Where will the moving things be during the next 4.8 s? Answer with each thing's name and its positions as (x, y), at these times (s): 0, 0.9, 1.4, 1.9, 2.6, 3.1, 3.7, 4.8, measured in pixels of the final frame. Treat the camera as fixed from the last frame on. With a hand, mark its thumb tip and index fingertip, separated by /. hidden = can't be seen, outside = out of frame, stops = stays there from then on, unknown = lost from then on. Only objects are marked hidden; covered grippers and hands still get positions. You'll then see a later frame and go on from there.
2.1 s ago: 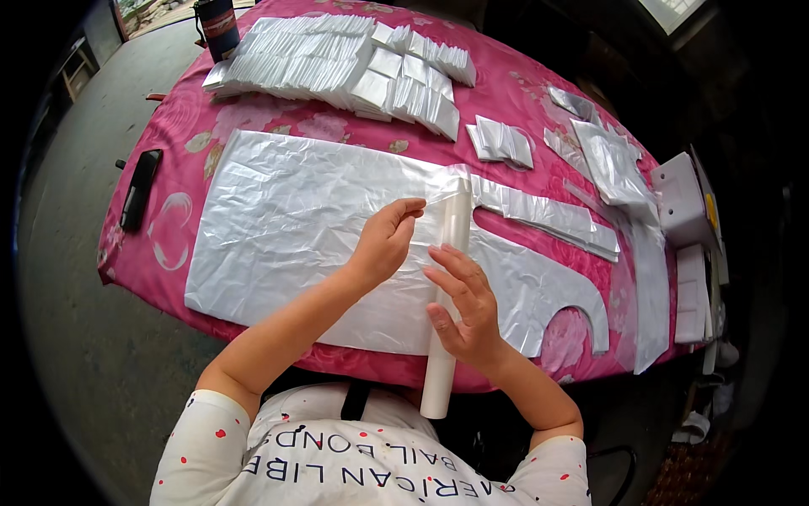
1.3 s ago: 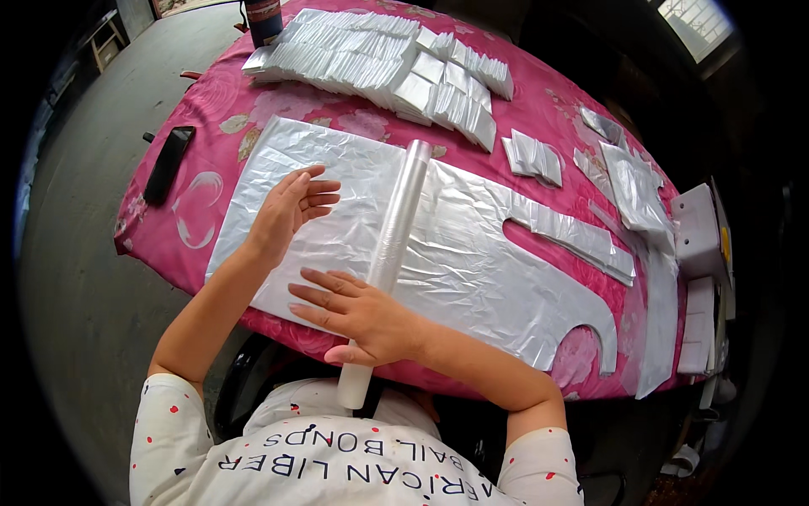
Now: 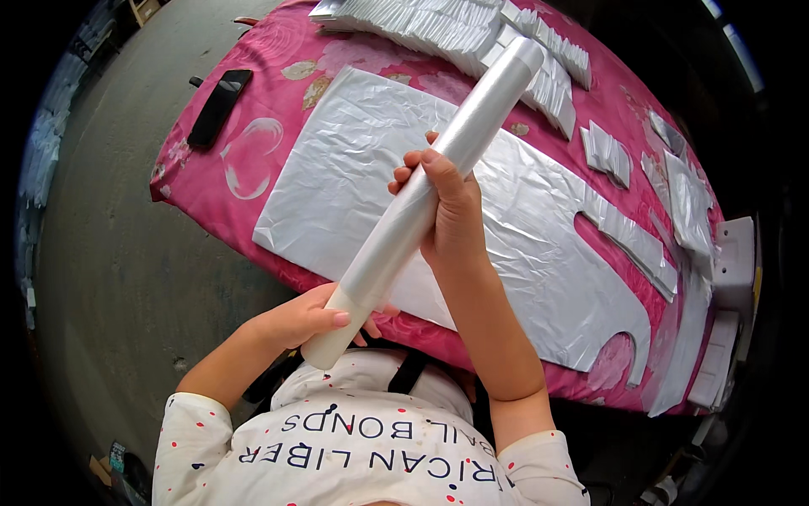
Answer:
white plastic tube: (417, 205) (415, 299) (416, 300) (371, 356) (492, 262) (508, 265) (491, 299) (535, 198)
thin white plastic apron: (439, 175) (453, 282) (450, 285) (545, 274) (507, 242) (497, 243) (488, 266) (477, 290)
left hand: (348, 317)/(390, 291) (362, 351)/(376, 358) (361, 352)/(377, 358) (303, 373)/(311, 357) (432, 363)/(471, 311) (432, 359)/(474, 327) (439, 359)/(470, 346) (436, 343)/(474, 298)
right hand: (430, 150)/(428, 135) (544, 221)/(533, 222) (524, 230)/(518, 235) (624, 239)/(618, 240) (560, 189)/(555, 189) (510, 290)/(524, 254) (501, 321)/(502, 288) (484, 321)/(479, 299)

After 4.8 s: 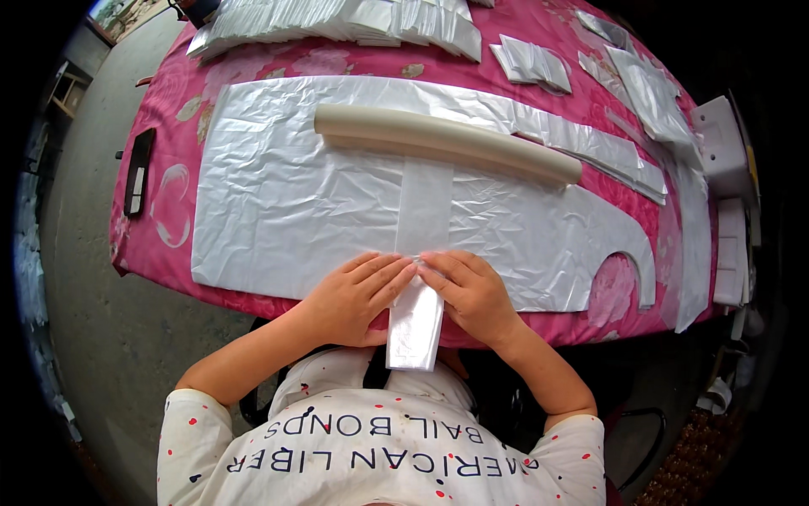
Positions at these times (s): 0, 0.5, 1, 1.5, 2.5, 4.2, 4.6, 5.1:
thin white plastic apron: (418, 259) (428, 204) (428, 207) (429, 220) (412, 218) (313, 338) (351, 317) (547, 78)
left hand: (394, 327)/(415, 269) (418, 286)/(407, 215) (417, 282)/(423, 227) (403, 266)/(424, 243) (394, 230)/(367, 185) (305, 341)/(317, 337) (324, 331)/(328, 313) (343, 325)/(348, 301)
right hand: (439, 290)/(423, 268) (438, 235)/(441, 244) (443, 252)/(439, 214) (455, 242)/(436, 223) (430, 220)/(447, 241) (290, 325)/(289, 268) (364, 310)/(375, 306) (559, 78)/(563, 83)

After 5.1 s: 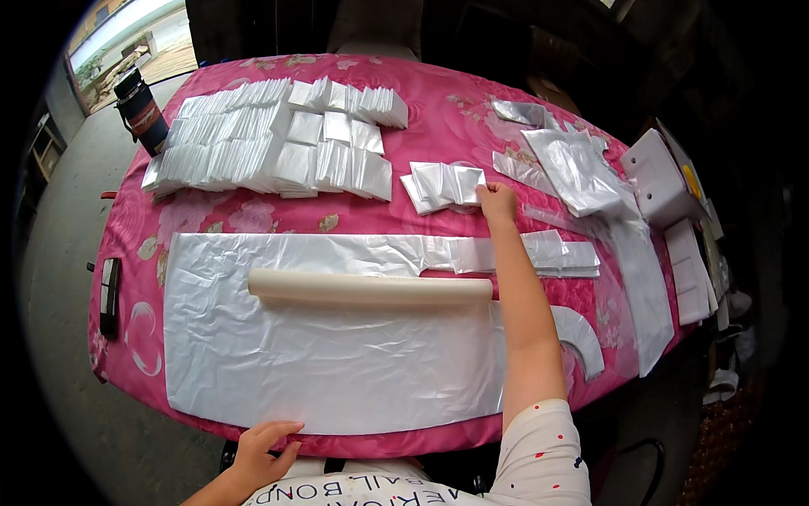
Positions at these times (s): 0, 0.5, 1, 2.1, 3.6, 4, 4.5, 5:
white plastic tube: (369, 290) (363, 301) (384, 367) (412, 374) stops
thin white plastic apron: (360, 335) (360, 335) (360, 335) (379, 359) (371, 321) (387, 315) (346, 310) (333, 311)
left hand: (299, 445)/(300, 427) (316, 439)/(318, 414) (399, 412)/(396, 358) (338, 378)/(344, 379) (387, 392)/(387, 345) (390, 393)/(390, 347) (402, 392)/(392, 346) (397, 379)/(386, 336)
right hand: (477, 184)/(483, 186) (433, 330)/(431, 287) (468, 370)/(478, 338) (370, 462)/(373, 447) (428, 238)/(412, 243) (582, 225)/(576, 212) (230, 286)/(233, 262) (247, 419)/(229, 372)

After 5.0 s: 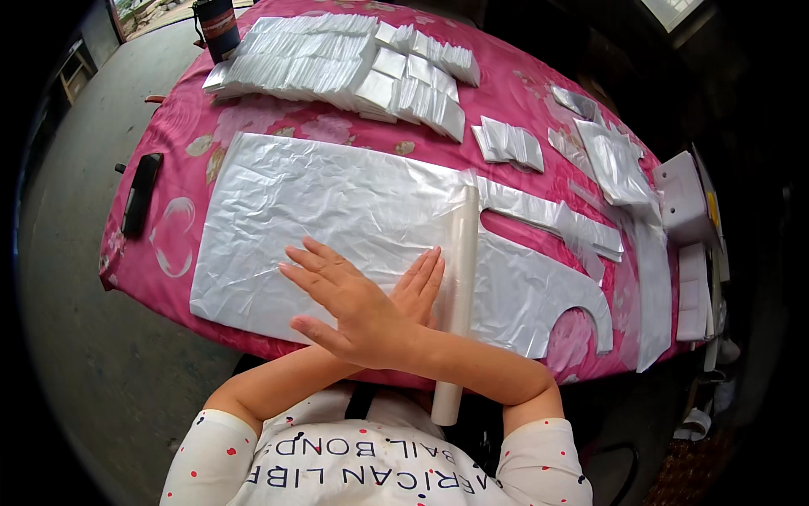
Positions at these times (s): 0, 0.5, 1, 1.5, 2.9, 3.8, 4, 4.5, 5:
white plastic tube: (459, 301) (452, 296) (322, 281) (235, 264) (401, 297) (421, 292) (407, 284) (374, 296) (341, 331)
thin white plastic apron: (386, 234) (392, 261) (324, 245) (247, 218) (422, 265) (445, 261) (433, 247) (400, 262) (365, 304)
left hand: (441, 308)/(441, 262) (421, 174)/(437, 196) (207, 254)/(226, 231) (216, 364)/(203, 331) unknown
right hand: (295, 321)/(286, 266) (461, 344)/(462, 299) (286, 389)/(253, 345) (211, 271)/(200, 238) (395, 273)/(393, 250) (411, 265)/(411, 243) (400, 266)/(405, 243) (363, 283)/(372, 265) (442, 215)/(433, 217)

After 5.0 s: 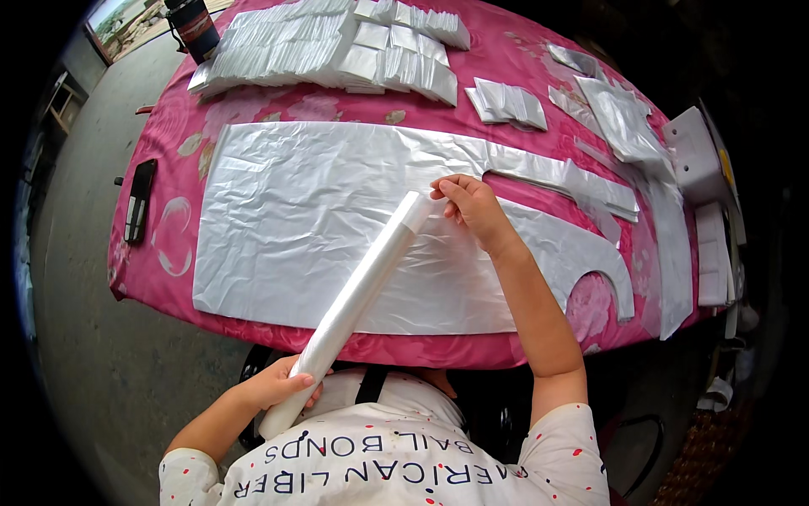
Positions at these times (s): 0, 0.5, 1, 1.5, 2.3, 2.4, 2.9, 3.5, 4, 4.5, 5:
white plastic tube: (348, 312) (347, 316) (365, 391) (407, 271) (442, 256) (499, 224) (417, 277) (416, 182) stops
thin white plastic apron: (367, 282) (367, 286) (465, 251) (417, 239) (411, 256) (410, 257) (403, 253) (402, 275) (403, 289) (410, 242) (409, 242)
left hand: (316, 379)/(328, 373) (310, 385)/(322, 372) (291, 411)/(298, 383) (393, 354)/(412, 310) (396, 383)/(412, 332) (394, 383)/(416, 336) (398, 367)/(425, 344) (379, 364)/(402, 347) (377, 331)/(398, 302) (392, 308)/(398, 257) (402, 310)/(405, 257)
right hand: (441, 183)/(433, 185) (433, 200)/(434, 207) (531, 178)/(527, 182) (446, 171)/(444, 176) (465, 295)/(461, 250) (507, 266)/(511, 223) (452, 284)/(429, 259) (435, 288)/(406, 266) (425, 313)/(413, 298) (422, 267)/(427, 280) (425, 282)/(414, 245)

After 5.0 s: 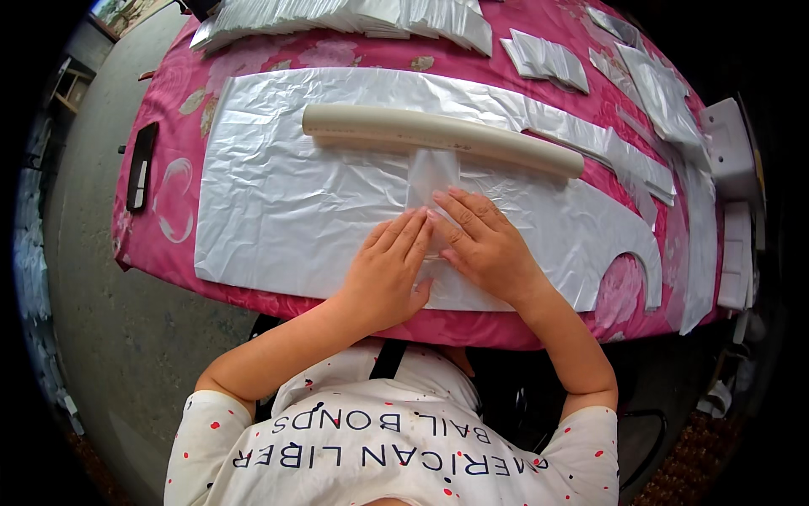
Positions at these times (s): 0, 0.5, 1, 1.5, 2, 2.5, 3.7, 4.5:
thin white plastic apron: (434, 202) (430, 232) (428, 236) (418, 205) (430, 198) (430, 206) (325, 329) (574, 74)
left hand: (422, 278)/(429, 219) (406, 278)/(428, 255) (395, 271)/(419, 240) (401, 215)/(368, 161) (448, 244)/(440, 180) (455, 255)/(420, 166) (311, 335)/(313, 323) (326, 326)/(331, 307)
right hand: (450, 249)/(440, 206) (451, 254)/(436, 239) (457, 255)/(445, 243) (443, 209)/(453, 226) (441, 202)/(450, 224) (449, 231)/(463, 231) (327, 326)/(324, 315) (567, 75)/(580, 71)

